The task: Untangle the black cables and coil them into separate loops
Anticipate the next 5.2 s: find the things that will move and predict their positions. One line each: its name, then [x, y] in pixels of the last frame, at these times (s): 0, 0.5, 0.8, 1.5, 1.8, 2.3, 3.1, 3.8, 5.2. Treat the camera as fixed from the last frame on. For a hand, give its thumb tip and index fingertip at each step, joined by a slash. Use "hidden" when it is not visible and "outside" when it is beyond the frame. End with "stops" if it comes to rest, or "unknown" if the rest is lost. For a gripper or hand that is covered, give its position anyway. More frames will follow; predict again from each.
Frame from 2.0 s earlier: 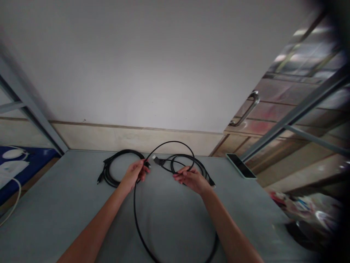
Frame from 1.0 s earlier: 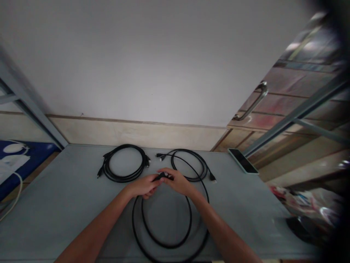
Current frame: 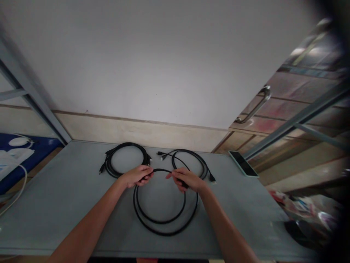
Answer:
black HDMI cable: [166, 199] [166, 200] [169, 180] [163, 195] [162, 198] [170, 175] [164, 169] [160, 199] [167, 181]
left hand: [154, 169]/[151, 176] [158, 168]/[157, 176] [153, 162]/[153, 169] [154, 166]/[154, 171] [155, 167]/[157, 171] [154, 164]/[153, 170] [148, 157]/[149, 162] [152, 166]/[154, 178] [142, 182]/[132, 187]
right hand: [172, 173]/[168, 179] [170, 166]/[169, 172] [189, 155]/[185, 159] [170, 166]/[167, 166] [169, 166]/[167, 169] [196, 156]/[191, 159] [185, 158]/[183, 161] [165, 173]/[162, 169] [184, 157]/[181, 161]

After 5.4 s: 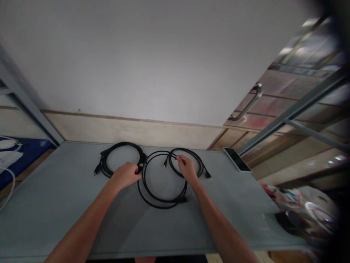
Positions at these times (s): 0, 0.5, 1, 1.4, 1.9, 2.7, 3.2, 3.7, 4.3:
black HDMI cable: [164, 180] [164, 180] [157, 209] [161, 183] [154, 180] [127, 160] [122, 159] stops
black HDMI cable: [186, 164] [186, 164] [186, 164] [186, 164] [186, 164] [186, 164] [186, 164] [186, 163] [183, 171]
left hand: [142, 172]/[136, 176] [147, 159]/[147, 161] [157, 172]/[158, 174] [153, 165]/[154, 164] [145, 160]/[146, 155] [117, 144]/[119, 141] [112, 146]/[113, 144] unknown
right hand: [177, 157]/[175, 161] [176, 157]/[177, 165] [158, 176]/[154, 169] [172, 159]/[172, 159] [169, 165]/[169, 169] [147, 147]/[144, 143] [141, 147]/[139, 144] [173, 158]/[166, 155] [167, 159]/[162, 156]

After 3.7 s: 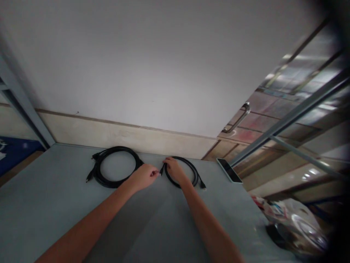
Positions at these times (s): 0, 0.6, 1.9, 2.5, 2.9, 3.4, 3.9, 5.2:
black HDMI cable: [182, 172] [179, 181] [176, 178] [164, 186] [164, 185] [170, 174] [167, 177] [163, 177]
right hand: [169, 167]/[162, 163] [163, 168]/[159, 165] [181, 160]/[178, 158] [164, 166]/[161, 165] [167, 164]/[165, 165] [180, 159]/[179, 161] [175, 158]/[172, 160] [186, 157]/[183, 153]

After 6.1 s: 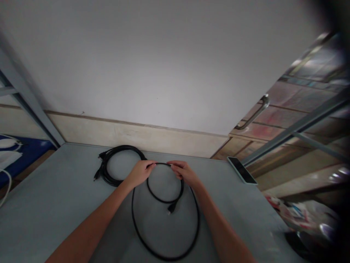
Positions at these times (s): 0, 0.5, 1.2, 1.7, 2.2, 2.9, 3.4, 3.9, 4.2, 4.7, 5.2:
black HDMI cable: [166, 205] [160, 188] [167, 200] [165, 196] [161, 195] [165, 206] [165, 203] [163, 182] [160, 176] [158, 207] [158, 208]
left hand: [156, 164]/[161, 164] [139, 151]/[141, 151] [153, 162]/[156, 160] [144, 154]/[147, 153] [141, 155]/[144, 152] [150, 159]/[155, 157] unknown
right hand: [172, 167]/[167, 164] [182, 159]/[182, 163] [182, 157]/[179, 159] [190, 159]/[190, 162] [200, 155]/[200, 159] [184, 163]/[182, 166] [195, 162]/[192, 161] [195, 160]/[195, 160] [197, 159]/[200, 162] [189, 173]/[191, 173] [183, 170]/[182, 169]

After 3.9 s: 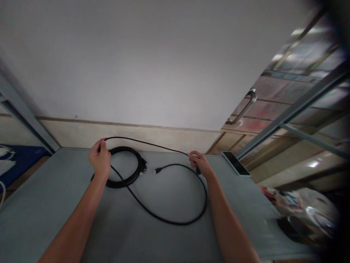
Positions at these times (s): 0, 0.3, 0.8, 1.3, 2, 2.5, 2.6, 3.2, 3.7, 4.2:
black HDMI cable: [159, 180] [155, 175] [154, 204] [155, 205] [158, 200] [160, 201] [160, 202] [159, 198] [159, 200] [159, 201]
left hand: [107, 142]/[109, 139] [117, 145]/[120, 143] [141, 158]/[143, 161] [138, 154]/[143, 154] [160, 183]/[164, 180] [164, 189]/[167, 194] [165, 189]/[167, 194] [152, 167]/[153, 171] [143, 159]/[145, 161] [147, 162]/[149, 165]
right hand: [189, 156]/[190, 156] [191, 156]/[194, 158] [184, 169]/[186, 169] [178, 167]/[177, 166] [172, 174]/[171, 175] [177, 185]/[174, 186] [175, 182]/[171, 183] [185, 152]/[186, 152] [178, 160]/[177, 164] [170, 168]/[170, 171]

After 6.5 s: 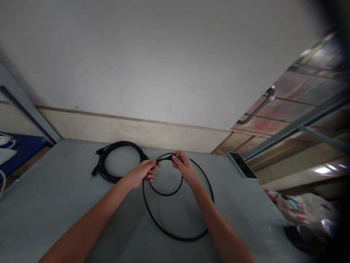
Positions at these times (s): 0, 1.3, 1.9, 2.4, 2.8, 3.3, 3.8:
black HDMI cable: [175, 193] [171, 187] [172, 181] [169, 183] [169, 193] [172, 182] [174, 175]
left hand: [158, 161]/[159, 167] [157, 160]/[155, 168] [155, 158]/[157, 165] [155, 157]/[154, 165] [158, 161]/[157, 170] [159, 164]/[160, 171] [161, 181]/[162, 170]
right hand: [173, 157]/[174, 156] [171, 159]/[170, 165] [183, 151]/[182, 159] [171, 155]/[169, 158] [168, 160]/[168, 164] [183, 151]/[182, 155] [192, 149]/[189, 153]

